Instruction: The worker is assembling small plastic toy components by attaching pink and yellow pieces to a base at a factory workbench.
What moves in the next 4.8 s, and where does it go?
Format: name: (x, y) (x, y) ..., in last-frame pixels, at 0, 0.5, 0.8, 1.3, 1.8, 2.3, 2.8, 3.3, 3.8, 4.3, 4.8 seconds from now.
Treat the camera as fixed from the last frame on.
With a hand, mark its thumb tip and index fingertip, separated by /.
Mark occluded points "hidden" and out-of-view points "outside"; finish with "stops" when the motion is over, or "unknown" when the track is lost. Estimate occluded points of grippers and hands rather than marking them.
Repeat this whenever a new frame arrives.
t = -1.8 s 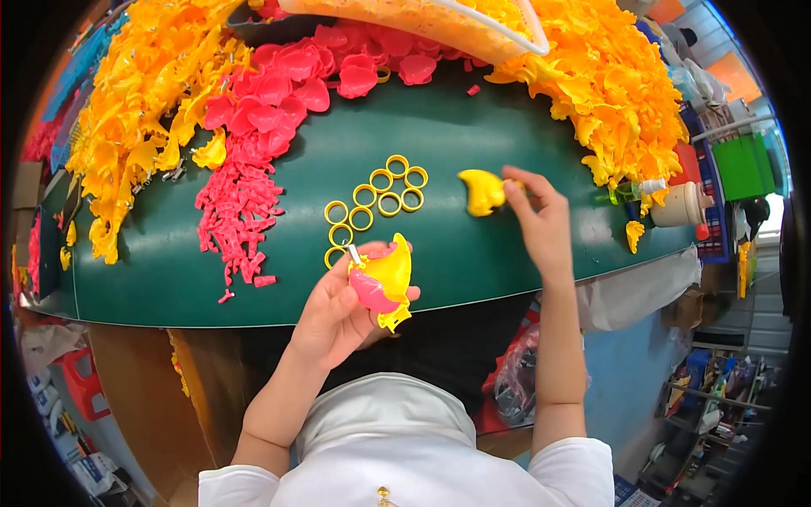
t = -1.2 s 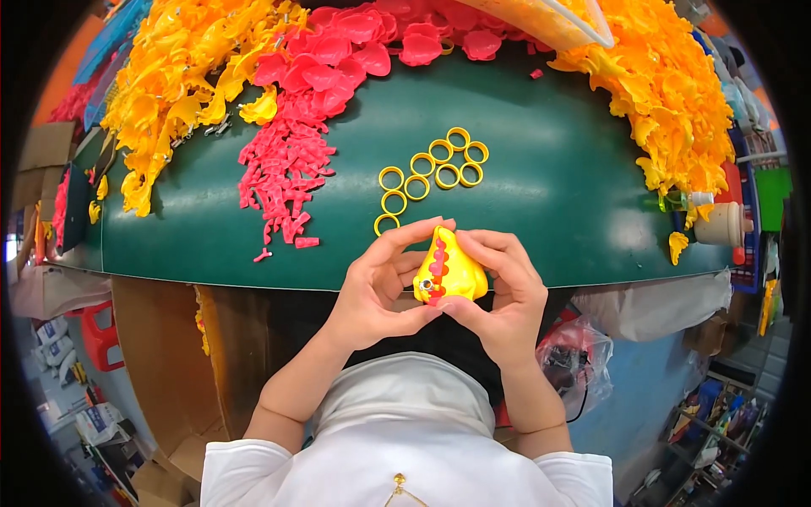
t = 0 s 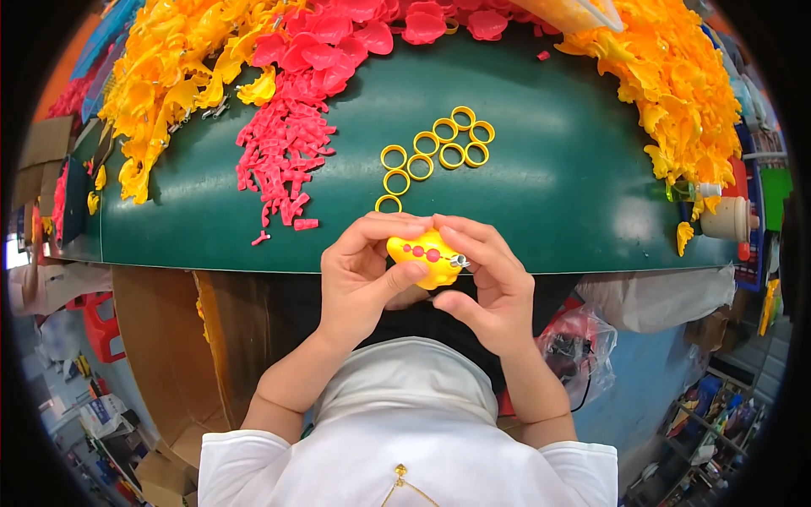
yellow toy half with pink inserts and metal pin: (424, 265) (419, 262) (414, 273) (392, 241) (413, 206) (397, 215) (298, 293) hidden hidden hidden hidden
plain yellow toy half shell: (431, 243) (432, 239) (420, 254) (396, 211) (404, 184) (393, 191) (308, 282) hidden hidden hidden hidden
yellow toy half with metal pin: (257, 87) (257, 87) (257, 87) (257, 87) (257, 87) (257, 87) (257, 87) (248, 89) (309, 174) (369, 218) (386, 229)
small pink spine strip: hidden hidden hidden hidden hidden hidden hidden hidden hidden (335, 144) (400, 209)
left hand: (429, 271)/(418, 228) (409, 274)/(395, 233) (420, 295)/(411, 232) (394, 266)/(375, 207) (342, 210)/(353, 181) (332, 218)/(345, 179) (210, 253)/(270, 285) (137, 286)/(164, 295) (262, 267)/(248, 243) (381, 262)/(377, 232) (387, 272)/(394, 247)
right hand: (439, 284)/(443, 235) (422, 299)/(441, 229) (413, 306)/(425, 236) (394, 268)/(404, 192) (408, 233)/(411, 173) (404, 226)/(398, 182) (314, 309)/(301, 293) (257, 139)/(251, 121) (329, 206)/(331, 192) (349, 148)/(348, 136) (421, 216)/(409, 202)

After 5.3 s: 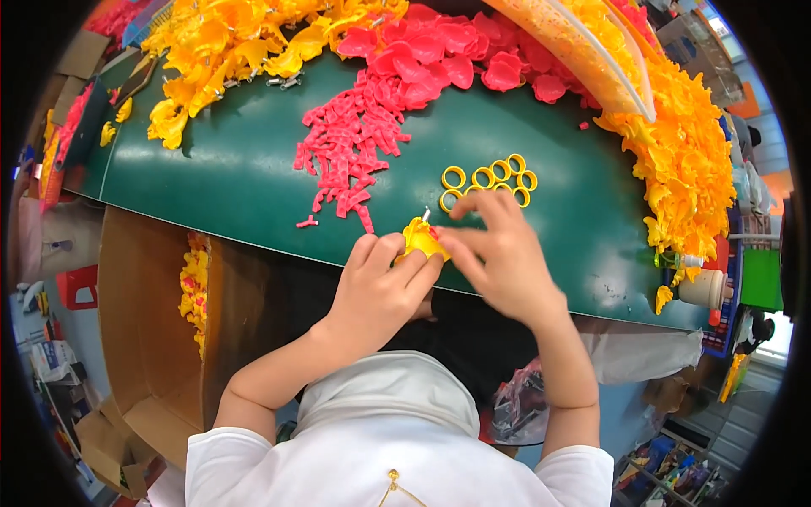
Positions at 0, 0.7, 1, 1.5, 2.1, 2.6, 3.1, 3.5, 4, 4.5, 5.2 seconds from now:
yellow toy half with metal pin: (423, 241) (442, 238) (438, 241) (436, 239) (474, 281) (484, 263) (475, 262) (477, 268) (469, 273) (452, 266) (354, 276)
small pink spine strip: (433, 234) (453, 261) (446, 276) (447, 267) (490, 290) (500, 258) (493, 254) (484, 250) (473, 257) (451, 244) hidden
pink oval belly plate: hidden (479, 106) (449, 228) (445, 223) (469, 258) (468, 244) (457, 244) (455, 269) (468, 298) (436, 288) (339, 293)
yellow toy half shell: hidden hidden hidden hidden hidden hidden hidden (557, 261) (515, 274) (547, 254) (442, 179)
left hand: (418, 284)/(431, 261) (441, 284)/(442, 259) (440, 284)/(440, 257) (441, 283)/(440, 252) (420, 255)/(452, 233) (457, 245)/(487, 233) (449, 230)/(482, 235) (449, 257)/(474, 240) (466, 308)/(468, 222) (437, 296)/(449, 219) (319, 298)/(361, 234)
right hand: (449, 238)/(450, 225) (491, 107)/(496, 97) (466, 227)/(468, 216) (460, 230)/(462, 220) (485, 269)/(483, 249) (668, 185)/(674, 186) (628, 171)/(624, 165) (577, 224)/(558, 227) (506, 307)/(528, 253) (540, 283)/(553, 240) (483, 163)/(427, 154)

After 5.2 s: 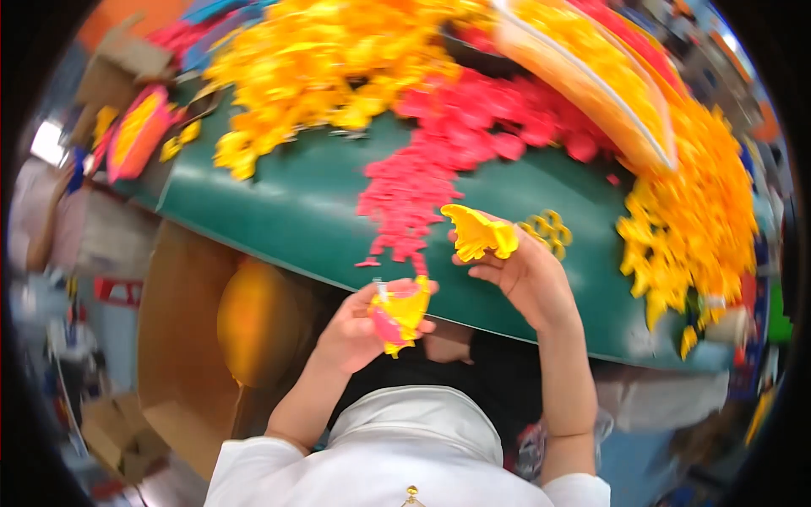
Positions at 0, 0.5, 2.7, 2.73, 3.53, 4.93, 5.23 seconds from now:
yellow toy half with metal pin: (402, 313) (372, 299) (491, 321) (491, 322) (485, 322) (550, 304) (548, 311)
small pink spine strip: hidden hidden (501, 312) (501, 312) (482, 310) hidden (569, 300)
pink oval belly plate: (387, 327) (359, 310) hidden hidden (511, 331) hidden hidden
yellow toy half shell: (480, 233) (288, 168) stops
plain yellow toy half shell: hidden hidden (516, 322) (516, 322) (496, 309) (551, 294) (547, 301)
yellow plastic ring: (509, 261) (509, 261) (509, 261) (509, 261) (509, 261) (508, 302) (506, 298)
left hand: (370, 329)/(409, 278) (341, 309)/(377, 262) (492, 358)/(497, 279) (493, 359)/(498, 280) (494, 340)/(492, 289) (501, 318)/(507, 289) (511, 332)/(514, 287)
right hand: (515, 219)/(467, 211) (547, 198)/(550, 173) (495, 348)/(518, 302) (496, 349)/(519, 303) (483, 349)/(507, 307) (543, 318)/(563, 277) (533, 331)/(561, 282)

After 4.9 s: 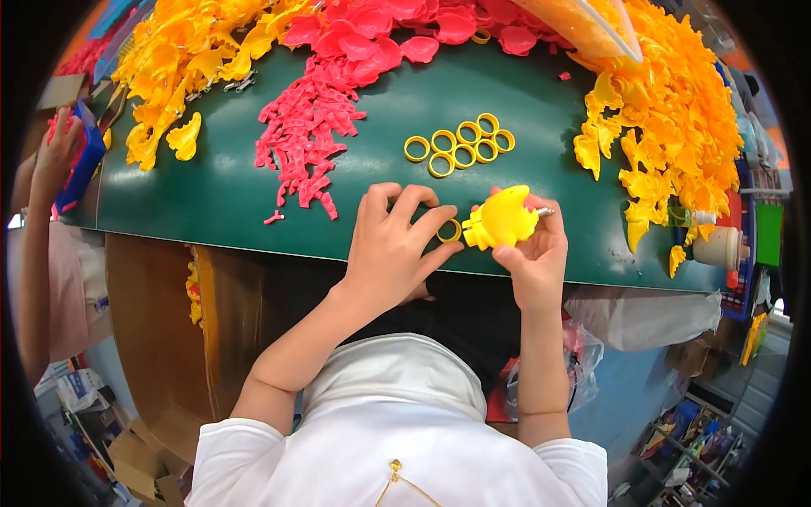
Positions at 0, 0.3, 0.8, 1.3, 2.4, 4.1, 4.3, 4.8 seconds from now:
yellow toy half with metal pin: (502, 226) (500, 234) (497, 239) (385, 214) (447, 237) hidden hidden hidden
small pink spine strip: hidden (525, 219) hidden hidden (441, 226) hidden hidden hidden
yellow toy half shell: (184, 137) (184, 137) (184, 137) (184, 137) (184, 137) (189, 158) (198, 182) (413, 242)
plain yellow toy half shell: (502, 213) (497, 223) (497, 225) (419, 204) (448, 215) hidden hidden hidden
left hand: (447, 248)/(446, 213) (459, 265)/(452, 210) (454, 263)/(439, 216) (332, 187)/(407, 167) (434, 247)/(440, 181) (201, 169)/(191, 160) (214, 203)/(204, 193) (410, 270)/(417, 254)
right hand: (494, 245)/(514, 191) (484, 262)/(512, 197) (495, 277)/(515, 194) (406, 258)/(444, 214) (448, 263)/(455, 198) (271, 92)/(275, 87) (259, 84)/(266, 85) (449, 197)/(444, 192)

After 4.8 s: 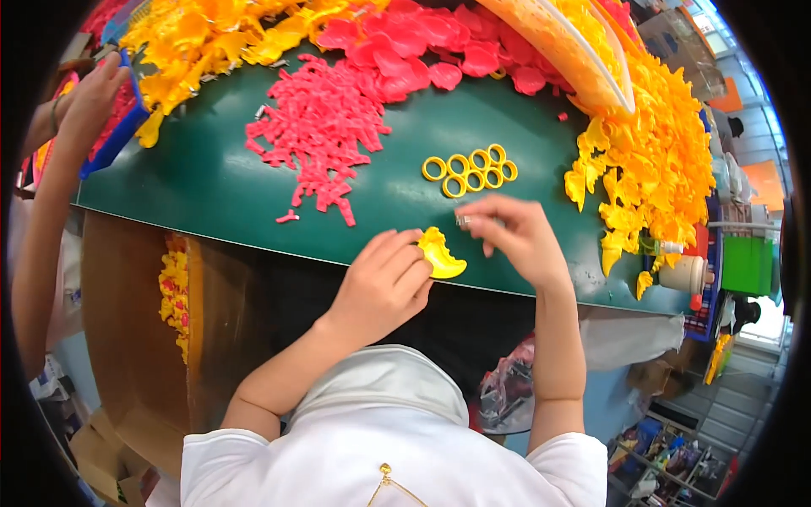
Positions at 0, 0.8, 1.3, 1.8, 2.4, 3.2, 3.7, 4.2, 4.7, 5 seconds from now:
yellow toy half shell: (438, 255) (445, 261) (441, 266) (405, 275) (412, 248) (411, 249) (411, 249) (407, 250) (404, 261) (393, 254)
small metal pin: (464, 222) (450, 246) (450, 251) (436, 237) (418, 221) (422, 224) (425, 226) (423, 229) (432, 258) hidden
small pink spine strip: hidden (347, 213) (347, 213) (351, 207) (447, 247) (422, 248) (430, 245) (419, 254) (417, 278) (414, 282)
pink oval belly plate: (445, 76) (445, 76) (445, 76) (445, 76) (445, 76) (445, 76) (445, 76) (445, 76) (465, 115) (411, 248)
left hand: (417, 281)/(428, 267) (417, 297)/(429, 274) (406, 281)/(421, 275) (376, 301)/(392, 286) (394, 278)/(411, 262) unknown
right hand: (464, 218)/(457, 213) (457, 247)/(454, 245) (452, 250)/(456, 246) (353, 219)/(371, 203) (463, 261)/(455, 239) (432, 259)/(437, 256) (434, 258)/(441, 258) (450, 220)/(449, 210) (477, 117)/(475, 107) (424, 246)/(420, 232)

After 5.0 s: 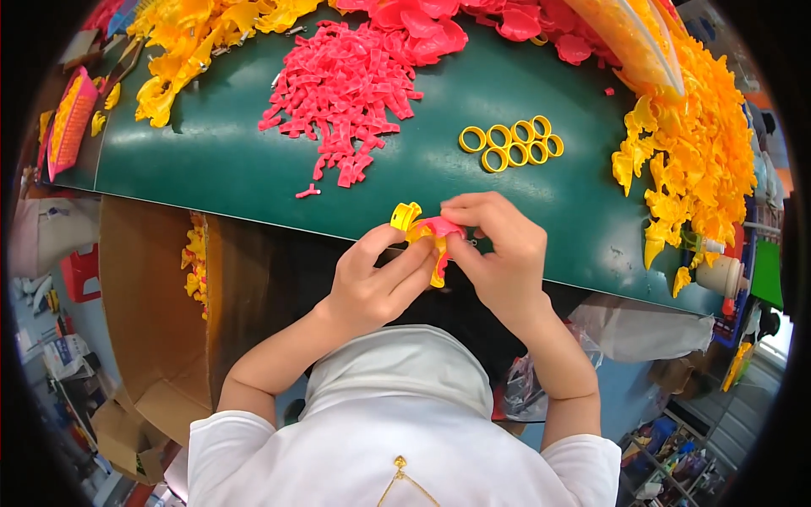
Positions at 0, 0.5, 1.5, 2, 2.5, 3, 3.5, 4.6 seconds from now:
yellow toy half shell: (419, 237) (418, 238) (471, 293) hidden hidden hidden hidden hidden
pink oval belly plate: (440, 228) (430, 226) (524, 233) (553, 206) (582, 209) (558, 194) (594, 165) (594, 161)
left hand: (417, 268)/(428, 254) (418, 269)/(422, 260) (474, 274)/(474, 251) (464, 272)/(466, 229) (457, 275)/(461, 228) (331, 224)/(341, 213) (293, 19)/(271, 18) (427, 247)/(449, 232)
right hand: (455, 226)/(450, 210) (445, 230)/(446, 221) (530, 231)/(528, 215) (554, 202)/(545, 177) (575, 205)/(567, 187) (564, 195)/(562, 181) (595, 182)/(608, 161) (587, 149)/(589, 136)

